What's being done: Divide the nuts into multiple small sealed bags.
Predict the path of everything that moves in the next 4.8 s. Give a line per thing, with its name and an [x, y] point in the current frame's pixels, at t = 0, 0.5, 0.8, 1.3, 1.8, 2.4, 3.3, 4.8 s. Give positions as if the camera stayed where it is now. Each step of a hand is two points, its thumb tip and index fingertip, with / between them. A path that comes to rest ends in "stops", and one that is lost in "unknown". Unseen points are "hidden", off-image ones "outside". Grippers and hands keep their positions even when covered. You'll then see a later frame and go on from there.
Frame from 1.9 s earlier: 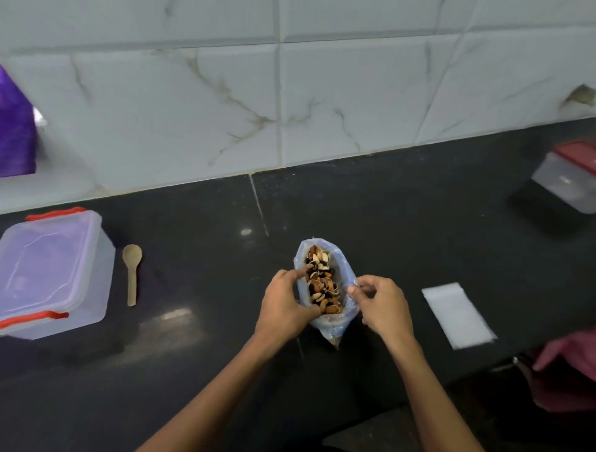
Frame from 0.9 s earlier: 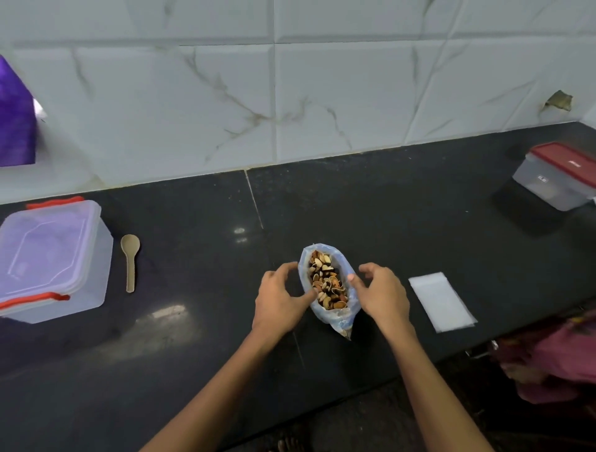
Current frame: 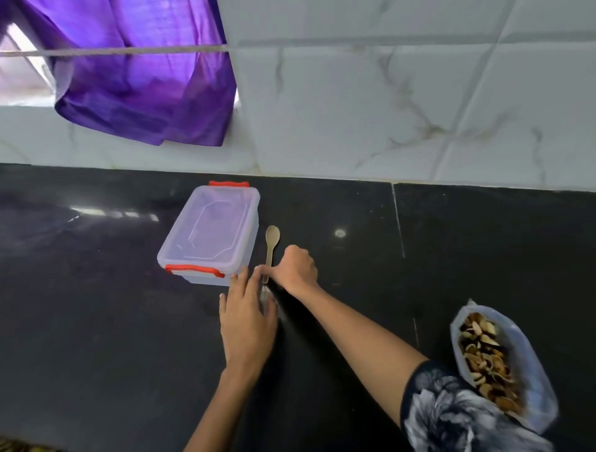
wooden spoon: [270, 252] [313, 259] [437, 314] [549, 392] [539, 396] [543, 401] stops
small clear zip bag: hidden hidden hidden hidden hidden hidden outside [381, 318]
left hand: [268, 294]/[255, 263] [289, 295]/[276, 259] [339, 307]/[330, 269] [415, 348]/[411, 302] [486, 389]/[487, 338] [518, 395]/[519, 341] [482, 386]/[484, 333] [327, 313]/[317, 309]
right hand: [258, 264]/[281, 262] [321, 281]/[326, 281] [458, 315]/[461, 312] [575, 403]/[577, 402] [557, 415]/[561, 408] outside outside [412, 310]/[399, 308]

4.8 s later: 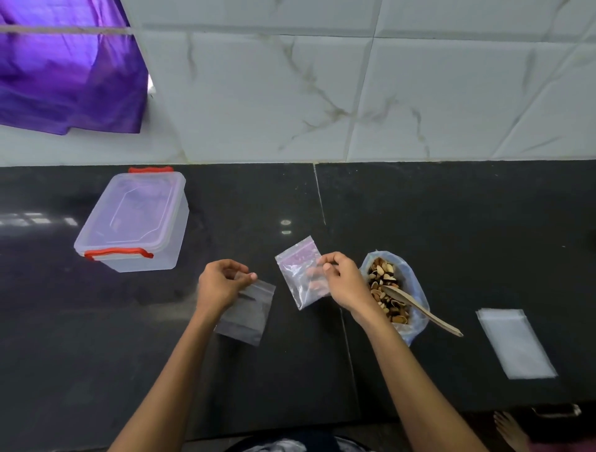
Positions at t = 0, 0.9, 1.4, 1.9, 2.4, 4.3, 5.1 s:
small clear zip bag: [304, 272] [286, 259] [295, 244] [297, 245] [309, 252] [308, 270] [326, 280]
small clear zip bag: [246, 312] [232, 309] stops
left hand: [257, 276]/[249, 274] [277, 247]/[282, 258] [306, 253]/[305, 254] [309, 261]/[308, 253] [304, 255]/[307, 257] [334, 282]/[318, 237] [348, 289]/[334, 257]
right hand: [328, 260]/[318, 261] [297, 269]/[286, 270] [302, 244]/[294, 251] [302, 253]/[299, 252] [302, 257]/[299, 259] [313, 277]/[315, 265] [424, 287]/[432, 268]

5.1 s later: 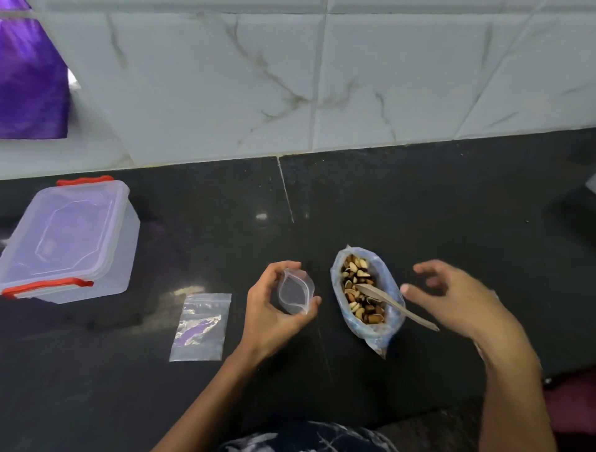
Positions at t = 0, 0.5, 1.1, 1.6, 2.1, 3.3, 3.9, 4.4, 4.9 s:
wooden spoon: [397, 306] [396, 289] [399, 302] [403, 308] [387, 314] [386, 313] [403, 295] [363, 292] [401, 293]
small clear zip bag: [294, 292] [319, 296] [329, 301] [338, 305] [340, 306] [337, 305] [335, 290] [331, 286] [329, 291]
left hand: [319, 300]/[302, 265] [343, 307]/[328, 271] [351, 309]/[339, 279] [356, 316]/[343, 288] [360, 320]/[348, 293] [363, 318]/[345, 285] [360, 301]/[345, 270] [358, 303]/[341, 262] [353, 304]/[339, 269]
right hand: [399, 287]/[406, 264] [405, 281]/[399, 281] [408, 284]/[406, 293] [415, 302]/[406, 308] [387, 319]/[381, 329] [398, 324]/[389, 322] [425, 308]/[410, 310] [371, 317]/[362, 311] [408, 300]/[401, 298]

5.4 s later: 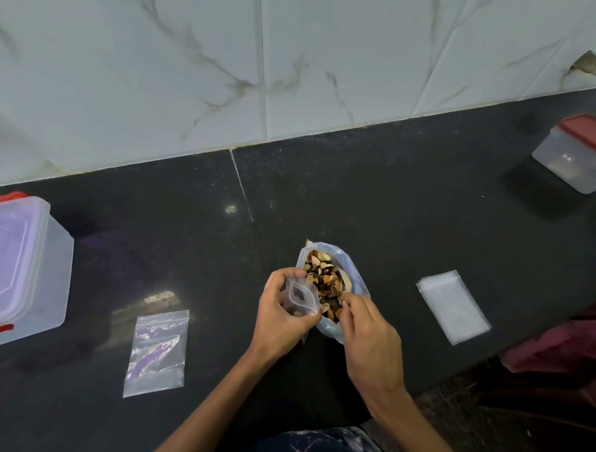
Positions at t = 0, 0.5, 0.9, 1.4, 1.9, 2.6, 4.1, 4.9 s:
wooden spoon: [346, 289] [359, 292] [346, 299] [367, 305] [364, 308] [352, 301] [357, 310] [323, 306]
right hand: [338, 312]/[339, 303] [371, 286]/[363, 293] [349, 298]/[345, 306] [382, 306]/[370, 305] [382, 308]/[365, 308] [361, 317]/[352, 307] [373, 317]/[363, 310] [334, 323]/[320, 309]

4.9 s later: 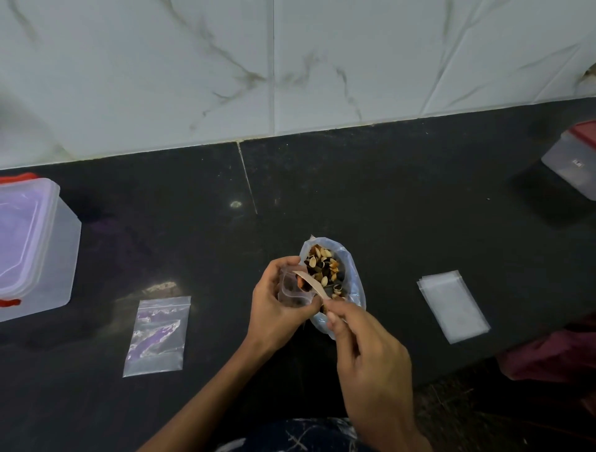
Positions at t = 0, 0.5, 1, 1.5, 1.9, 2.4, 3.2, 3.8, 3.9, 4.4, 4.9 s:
wooden spoon: [322, 294] [324, 292] [355, 297] stops
small clear zip bag: [294, 286] [291, 288] [292, 287] [288, 285] [243, 282] [230, 309] [226, 308] [222, 301] [218, 301] [195, 293] [150, 246]
left hand: [325, 301]/[302, 260] [323, 299]/[301, 260] [323, 298]/[296, 257] [324, 298]/[290, 258] [262, 259]/[219, 240] [220, 275]/[201, 253] [212, 278]/[215, 288] [191, 266]/[210, 277] [184, 264]/[206, 273] [151, 270]/[170, 295] [118, 238]/[143, 268]
right hand: [332, 312]/[319, 298] [333, 313]/[326, 294] [365, 292]/[360, 295] [306, 322]/[310, 285] [258, 264]/[247, 270] [225, 268]/[214, 274] [229, 269]/[221, 273] [239, 263]/[234, 272] [239, 262]/[232, 275] [210, 288]/[206, 283] [168, 237]/[163, 238]

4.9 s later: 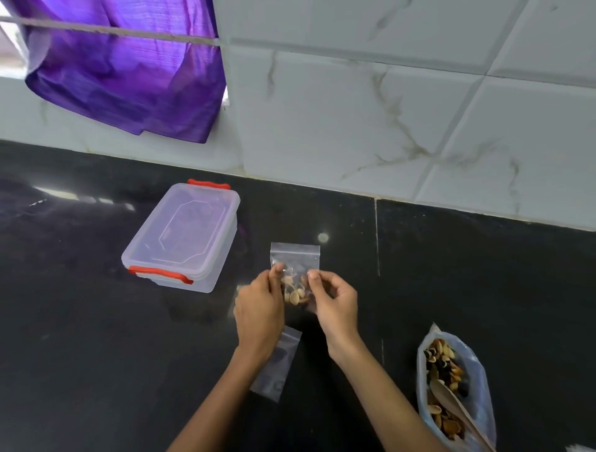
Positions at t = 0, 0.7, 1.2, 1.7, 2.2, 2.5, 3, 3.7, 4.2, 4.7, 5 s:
small clear zip bag: [294, 277] [280, 230] stops
small clear zip bag: [277, 364] [277, 364] [268, 353] [306, 337] [370, 356] [347, 349] [357, 380] [358, 377] [359, 390] [358, 384] [366, 388]
left hand: [278, 264]/[281, 292] [253, 234]/[253, 242] [256, 292]/[257, 300] [306, 321]/[304, 336] [344, 348]/[362, 358] [353, 359]/[360, 355] [357, 371]/[363, 379] [349, 368]/[346, 371] [363, 385]/[370, 366] [381, 418]/[379, 345] [387, 423]/[385, 340]
right hand: [310, 274]/[305, 273] [291, 227]/[298, 232] [275, 344]/[284, 319] [317, 333]/[325, 339] [333, 380]/[341, 365] [354, 355]/[345, 349] [355, 360]/[351, 368] [359, 365]/[359, 356] [354, 374]/[345, 361] [366, 376]/[355, 361] [368, 375]/[358, 362]

